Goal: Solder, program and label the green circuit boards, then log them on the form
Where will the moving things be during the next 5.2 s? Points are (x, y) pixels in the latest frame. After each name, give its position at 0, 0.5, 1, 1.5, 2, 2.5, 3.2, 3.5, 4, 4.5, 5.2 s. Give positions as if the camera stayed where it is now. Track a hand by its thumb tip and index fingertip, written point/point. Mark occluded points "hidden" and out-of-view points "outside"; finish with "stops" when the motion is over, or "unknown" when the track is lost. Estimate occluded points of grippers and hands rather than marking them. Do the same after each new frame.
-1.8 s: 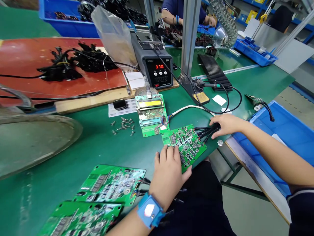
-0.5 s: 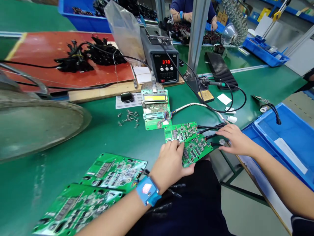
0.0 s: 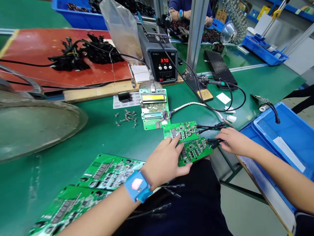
soldering iron: (216, 83) (216, 83) (216, 83) (221, 78) (229, 132) (220, 142) (216, 145) stops
left hand: (189, 163)/(182, 146) (193, 163)/(185, 143) (189, 163)/(185, 144) (194, 166)/(186, 144) (180, 129)/(182, 132) (184, 130)/(184, 134) stops
right hand: (222, 143)/(214, 140) (217, 136)/(210, 134) (209, 102)/(209, 95) (217, 75)/(217, 76) (219, 134)/(218, 129) (212, 143)/(205, 130) (209, 145)/(202, 132) (210, 145)/(202, 134) (210, 144)/(202, 139) stops

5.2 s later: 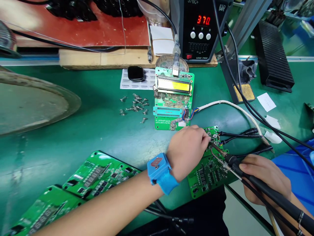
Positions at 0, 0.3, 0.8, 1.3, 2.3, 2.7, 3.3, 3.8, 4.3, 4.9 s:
soldering iron: (258, 184) (259, 183) (259, 183) (292, 180) (306, 208) (299, 208) (292, 208) (292, 211) (292, 215) (286, 232)
left hand: (207, 136)/(204, 146) (208, 137)/(204, 146) (207, 137)/(204, 146) (199, 136)/(197, 146) (215, 164)/(215, 168) (220, 164)/(219, 170) (220, 163)/(217, 172) stops
right hand: (245, 177)/(239, 170) (245, 176)/(238, 168) (246, 177)/(239, 168) (283, 182)/(281, 173) (292, 209)/(289, 199) unknown

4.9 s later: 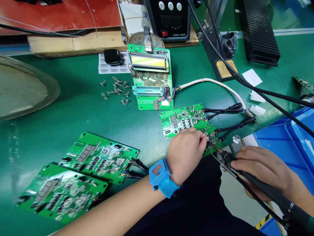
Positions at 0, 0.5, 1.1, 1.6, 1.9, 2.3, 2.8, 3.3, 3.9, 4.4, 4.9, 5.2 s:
soldering iron: (253, 180) (256, 178) (257, 177) (257, 176) (256, 177) (258, 167) (258, 166) (258, 166) (258, 164) (259, 164) (257, 172) (257, 172)
right hand: (245, 176)/(231, 171) (248, 170)/(235, 166) (248, 168)/(236, 165) (248, 168)/(236, 165) (247, 169)/(235, 165) (244, 166)/(235, 158) (245, 163)/(236, 159) (246, 164)/(236, 158) (243, 163)/(235, 155) (244, 163)/(236, 155) (248, 164)/(236, 163) (249, 165)/(236, 163)

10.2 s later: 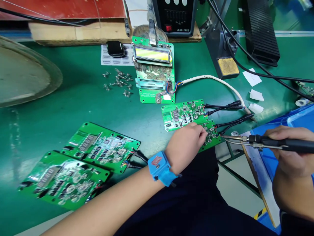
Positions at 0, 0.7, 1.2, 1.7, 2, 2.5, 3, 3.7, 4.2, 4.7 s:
soldering iron: hidden hidden (261, 151) (256, 151) (257, 150) (256, 154) (254, 157) (270, 146) (265, 138) (261, 139)
small metal component: hidden hidden hidden hidden hidden hidden hidden (190, 128) (172, 130) (153, 139)
left hand: (203, 133)/(202, 140) (205, 132)/(205, 139) (204, 132)/(201, 138) (204, 132)/(201, 139) (205, 132)/(201, 139) (203, 132)/(202, 140) (204, 132)/(202, 139) (191, 127)/(191, 131) (170, 130)/(173, 132) (149, 141)/(153, 141)

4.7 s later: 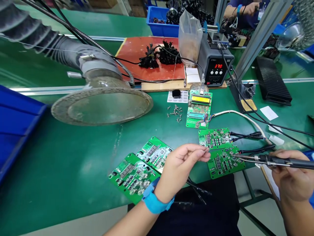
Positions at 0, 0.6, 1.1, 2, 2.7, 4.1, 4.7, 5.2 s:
soldering iron: (285, 162) (256, 159) (231, 159) (228, 158) (237, 153) (225, 186) (199, 188) (198, 185)
small metal component: (207, 149) (202, 157) (205, 160) (207, 158) (204, 155) hidden hidden hidden
left hand: (205, 150)/(205, 151) (201, 158)/(200, 157) (204, 162)/(204, 158) (209, 162)/(206, 161) (203, 155)/(205, 150) (124, 192)/(130, 183) (165, 165)/(164, 170) (160, 162)/(158, 173)
right hand: (283, 162)/(281, 159) (241, 156)/(245, 143) (212, 161)/(222, 147) (210, 160)/(216, 147) (220, 152)/(227, 141) (216, 186)/(215, 177) (193, 190)/(187, 186) (192, 187)/(184, 182)

